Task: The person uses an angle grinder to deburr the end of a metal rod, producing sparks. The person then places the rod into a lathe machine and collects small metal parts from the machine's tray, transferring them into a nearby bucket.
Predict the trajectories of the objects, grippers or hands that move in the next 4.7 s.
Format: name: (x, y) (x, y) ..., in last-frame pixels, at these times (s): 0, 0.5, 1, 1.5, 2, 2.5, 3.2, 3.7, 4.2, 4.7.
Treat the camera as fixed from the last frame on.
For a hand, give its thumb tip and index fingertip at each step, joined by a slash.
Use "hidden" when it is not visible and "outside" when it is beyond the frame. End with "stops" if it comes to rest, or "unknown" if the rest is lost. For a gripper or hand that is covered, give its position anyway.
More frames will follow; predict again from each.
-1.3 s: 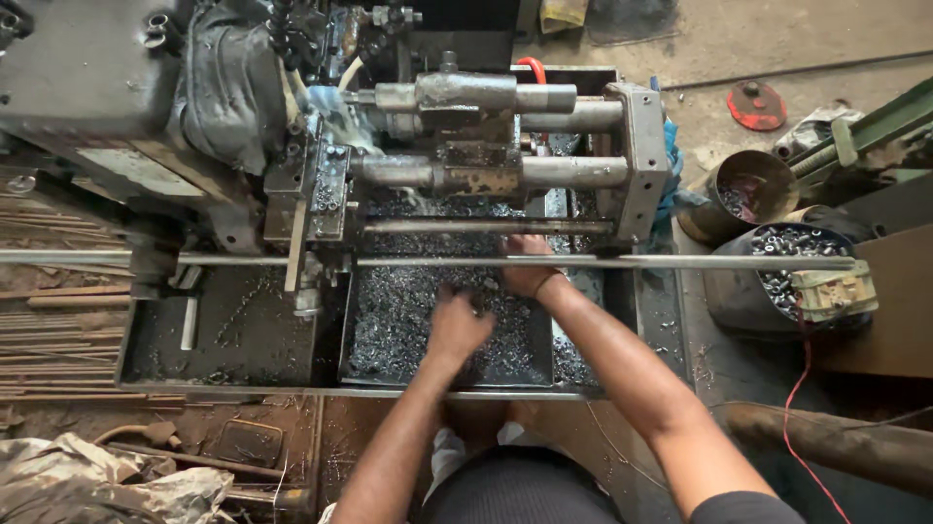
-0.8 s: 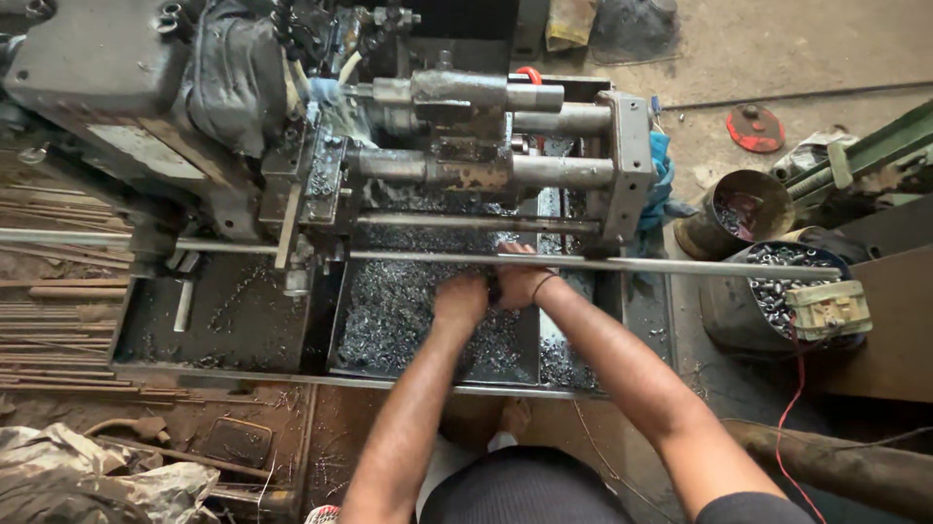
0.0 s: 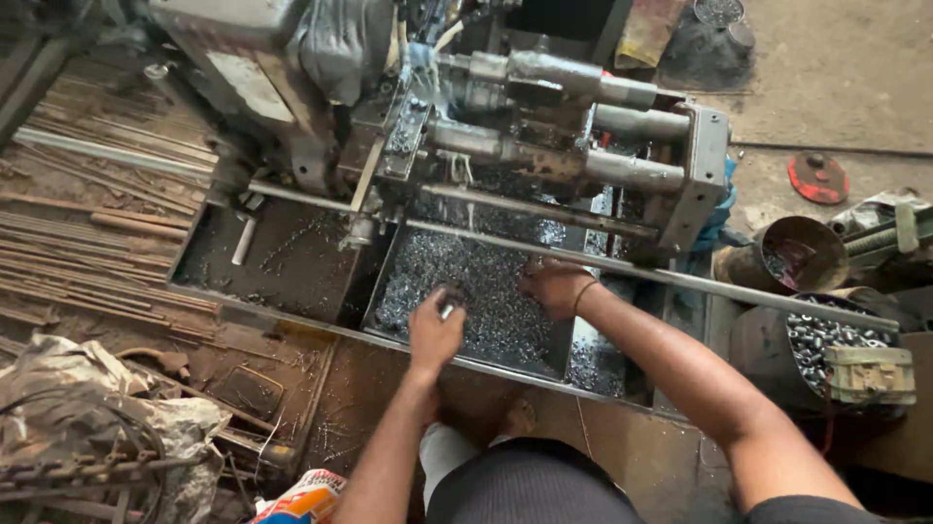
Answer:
handful of small metal bushings: (452, 303) (455, 303) (498, 301) (489, 309) (498, 314) (523, 346) hidden hidden hidden hidden
left hand: (454, 313)/(452, 302) (465, 305)/(467, 301) (477, 286)/(487, 286) (479, 279)/(501, 282) (475, 289)/(492, 282) (408, 308)/(398, 296) (364, 311)/(356, 298) (409, 320)/(395, 306) (470, 312)/(459, 304) (473, 331)/(467, 321)
right hand: (544, 303)/(525, 290) (539, 299)/(528, 295) (520, 289)/(511, 278) (538, 310)/(534, 296) (520, 290)/(503, 286) (553, 325)/(535, 322) outside (740, 371)/(732, 359) (489, 245)/(502, 210) (467, 232)/(470, 190)

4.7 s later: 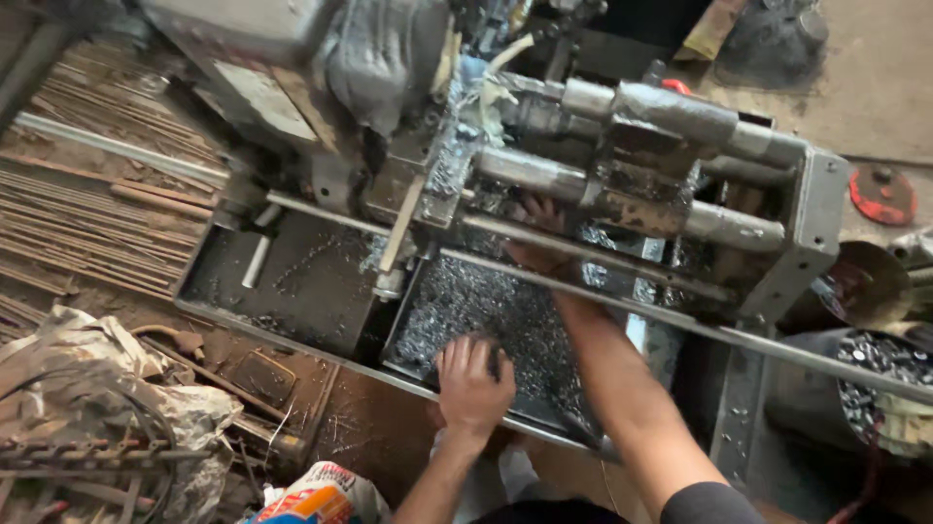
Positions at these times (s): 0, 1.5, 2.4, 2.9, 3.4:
pile of metal shavings: (503, 313) (529, 352) (518, 345) (523, 335) (531, 332)
left hand: (499, 353)/(493, 342) (494, 321)/(476, 291) (500, 378)/(446, 303) (504, 366)/(459, 302) (528, 364)/(507, 299)
right hand: (496, 242)/(501, 198) (533, 339)/(533, 295) (543, 385)/(534, 299) (538, 367)/(539, 295) (539, 355)/(525, 301)

